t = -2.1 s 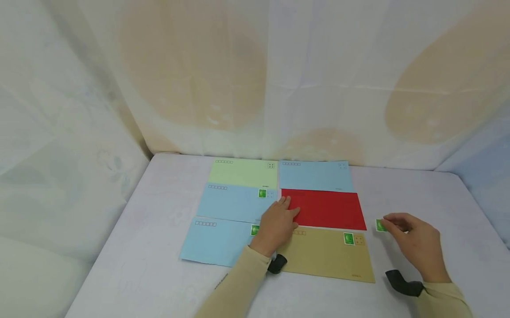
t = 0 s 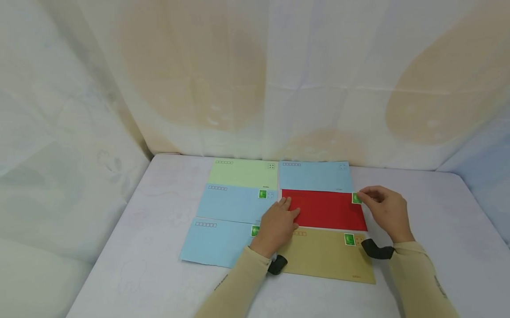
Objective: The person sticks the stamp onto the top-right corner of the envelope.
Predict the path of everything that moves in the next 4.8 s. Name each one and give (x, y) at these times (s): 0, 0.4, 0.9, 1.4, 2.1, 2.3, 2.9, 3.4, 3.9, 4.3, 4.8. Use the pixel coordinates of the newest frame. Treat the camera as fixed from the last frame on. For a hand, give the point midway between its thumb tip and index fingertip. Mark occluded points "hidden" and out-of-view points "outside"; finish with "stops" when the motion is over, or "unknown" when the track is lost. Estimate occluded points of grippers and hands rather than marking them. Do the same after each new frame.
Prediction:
green postage stamp: (356, 198) (353, 197) (349, 196) (346, 198) stops
right hand: (365, 193) (361, 191) (357, 191) (353, 193) (350, 193) stops

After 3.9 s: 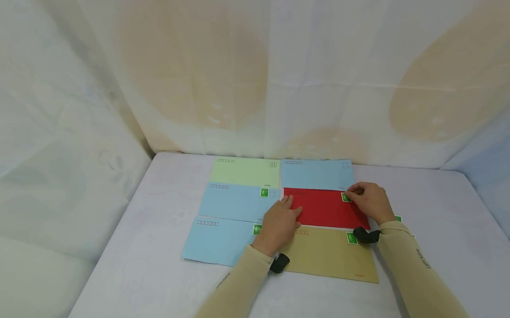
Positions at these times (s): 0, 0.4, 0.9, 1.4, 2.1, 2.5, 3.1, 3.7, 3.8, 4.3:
right hand: (352, 194) (352, 194) (351, 194) (352, 194) (355, 191) (361, 192) (370, 193) (384, 199) (387, 201) unknown

